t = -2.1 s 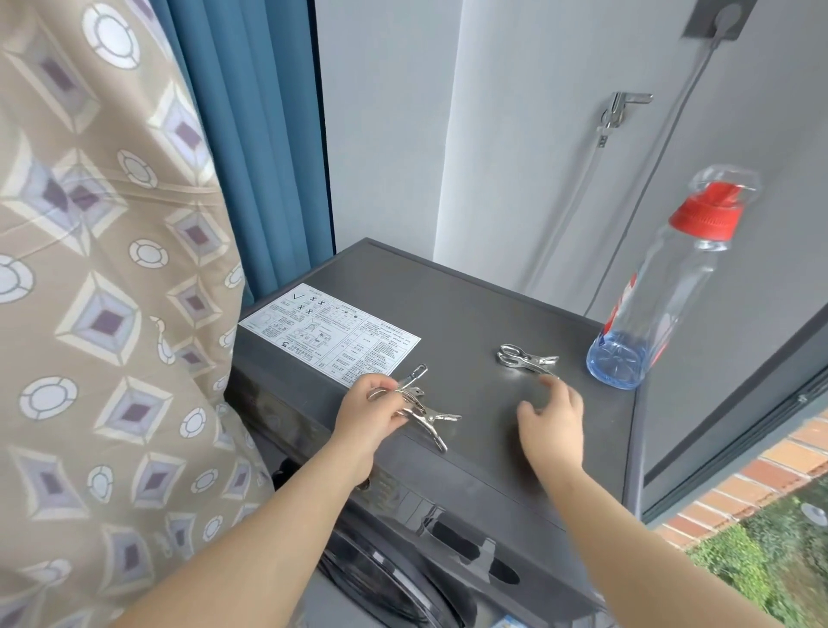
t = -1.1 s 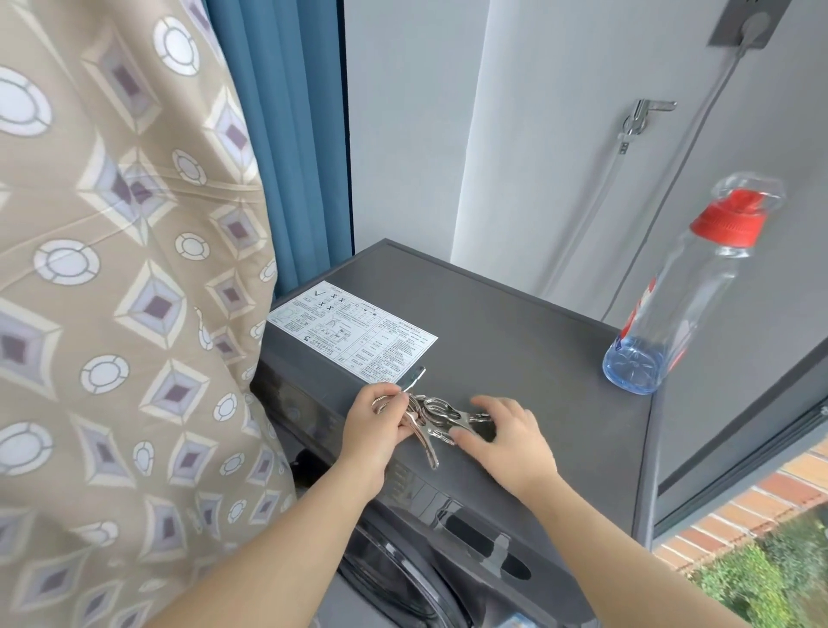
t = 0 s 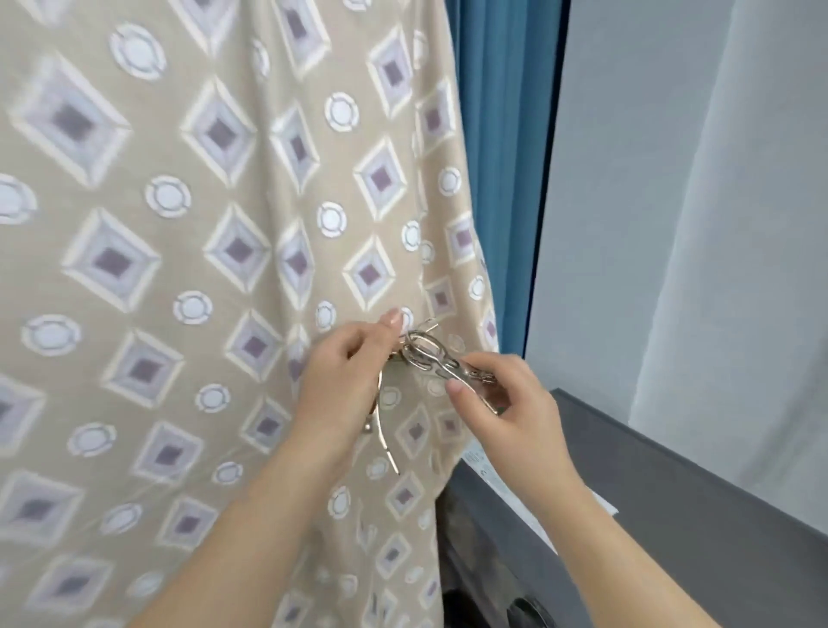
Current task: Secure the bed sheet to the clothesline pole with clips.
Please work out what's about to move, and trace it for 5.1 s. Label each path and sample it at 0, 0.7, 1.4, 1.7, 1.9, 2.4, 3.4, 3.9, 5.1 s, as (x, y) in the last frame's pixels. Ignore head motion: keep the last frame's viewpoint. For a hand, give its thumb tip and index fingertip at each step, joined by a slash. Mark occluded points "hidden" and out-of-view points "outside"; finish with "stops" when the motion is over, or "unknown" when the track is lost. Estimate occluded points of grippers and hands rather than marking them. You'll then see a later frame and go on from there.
metal clip: (446, 364) (316, 83) outside outside outside outside outside outside hidden
metal clip: (380, 427) (169, 174) (183, 43) (212, 58) (233, 58) (245, 8) outside outside hidden
metal clip: (411, 337) (215, 31) outside outside outside outside outside outside hidden
left hand: (399, 314)/(405, 351) (241, 13)/(239, 30) outside outside outside outside outside outside unknown
right hand: (436, 381)/(442, 368) (268, 88)/(295, 30) outside outside outside outside outside outside unknown

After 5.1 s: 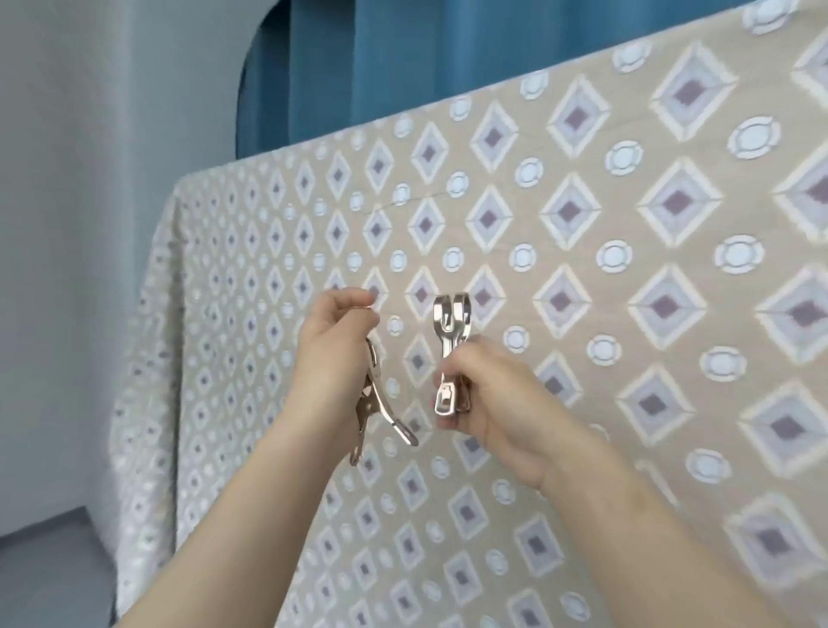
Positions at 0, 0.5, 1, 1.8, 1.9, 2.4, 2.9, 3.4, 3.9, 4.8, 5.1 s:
metal clip: (375, 401) (184, 320) (145, 282) (139, 223) (142, 218) (159, 186) (166, 173) (176, 171) (171, 166) (166, 160) (162, 159)
metal clip: (452, 350) (228, 324) (207, 293) (167, 219) (168, 213) (172, 159) (191, 156) (192, 158) (191, 158) (183, 153) (183, 152)
left hand: (369, 314)/(379, 302) (170, 273)/(167, 276) (156, 275)/(166, 279) (131, 231)/(134, 229) (134, 225)/(137, 223) (141, 179)/(149, 186) (153, 159)/(150, 157) (165, 157)/(162, 157) (157, 151)/(156, 151) (156, 145)/(152, 138) (149, 145)/(150, 138)
right hand: (432, 366)/(441, 364) (184, 333)/(191, 336) (177, 291)/(176, 293) (151, 215)/(145, 217) (152, 209)/(147, 211) (172, 168)/(171, 160) (200, 165)/(199, 161) (201, 165)/(199, 161) (198, 164)/(199, 161) (191, 161)/(191, 158) (191, 161)/(192, 158)

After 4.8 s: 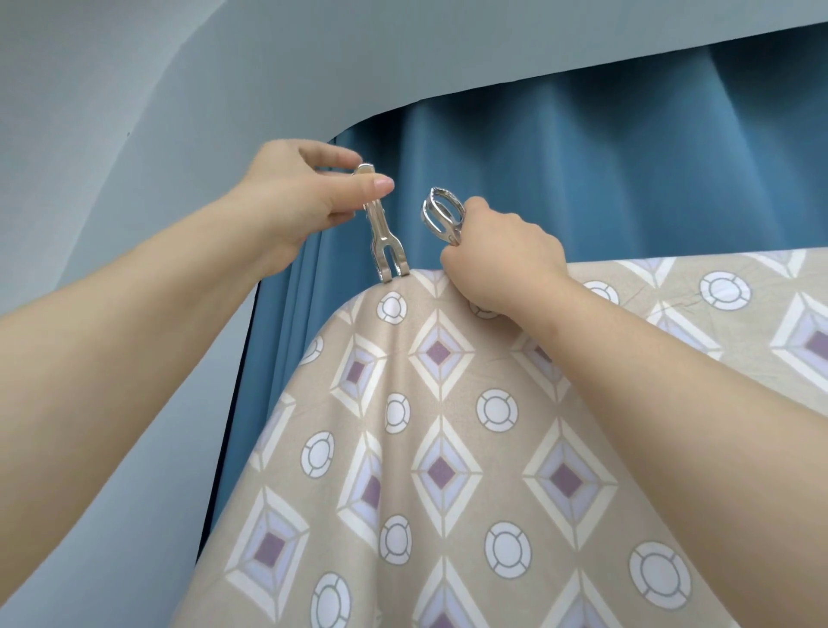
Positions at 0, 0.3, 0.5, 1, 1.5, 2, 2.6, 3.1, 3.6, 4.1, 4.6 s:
metal clip: (380, 225) (379, 220) (378, 223) (411, 267) (362, 268) stops
metal clip: (446, 219) (449, 217) (449, 214) (454, 209) (497, 222) (410, 380) (387, 397) (390, 390) (373, 398) (358, 405) (330, 388)
beige patterned bed sheet: (517, 447) (517, 447) (517, 447) (517, 447) (517, 447) (517, 447) (452, 533) (497, 519) (473, 529) (441, 547) (430, 515)
left hand: (390, 182)/(369, 166) (386, 173)/(365, 165) (385, 176)/(364, 166) (404, 226)/(394, 227) (327, 262)/(344, 255) (341, 422)/(297, 359) (220, 423)/(237, 436) (325, 366)/(352, 383) (284, 361)/(326, 397) (256, 482)/(268, 506) (233, 420)/(222, 419)
right hand: (465, 241)/(470, 234) (468, 242)/(472, 235) (467, 239)/(471, 232) (472, 234)/(476, 227) (443, 218)/(454, 241) (385, 327)/(402, 363) (361, 348)/(381, 384) (358, 343)/(383, 334) (337, 352)/(361, 350) (326, 360)/(347, 358) (296, 335)/(325, 353)

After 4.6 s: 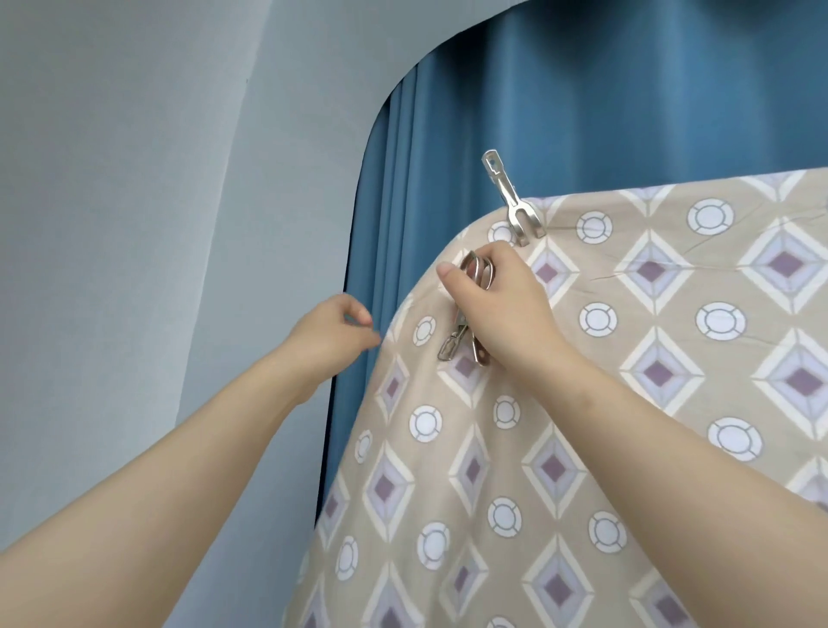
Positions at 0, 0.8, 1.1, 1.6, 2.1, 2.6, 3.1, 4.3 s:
metal clip: (468, 302) (464, 236) (432, 226) (406, 234) (418, 231) (427, 218) (409, 229) (437, 262)
left hand: (378, 331)/(373, 329) (429, 210)/(432, 221) (384, 194)/(390, 209) (373, 198)/(371, 212) (385, 194)/(390, 211) (394, 178)/(400, 195) (378, 192)/(380, 206) (411, 221)/(411, 230)
right hand: (440, 255)/(462, 271) (502, 201)/(485, 230) (483, 210)/(468, 225) (493, 185)/(485, 163) (488, 199)/(512, 186) (494, 203)/(513, 182) stops

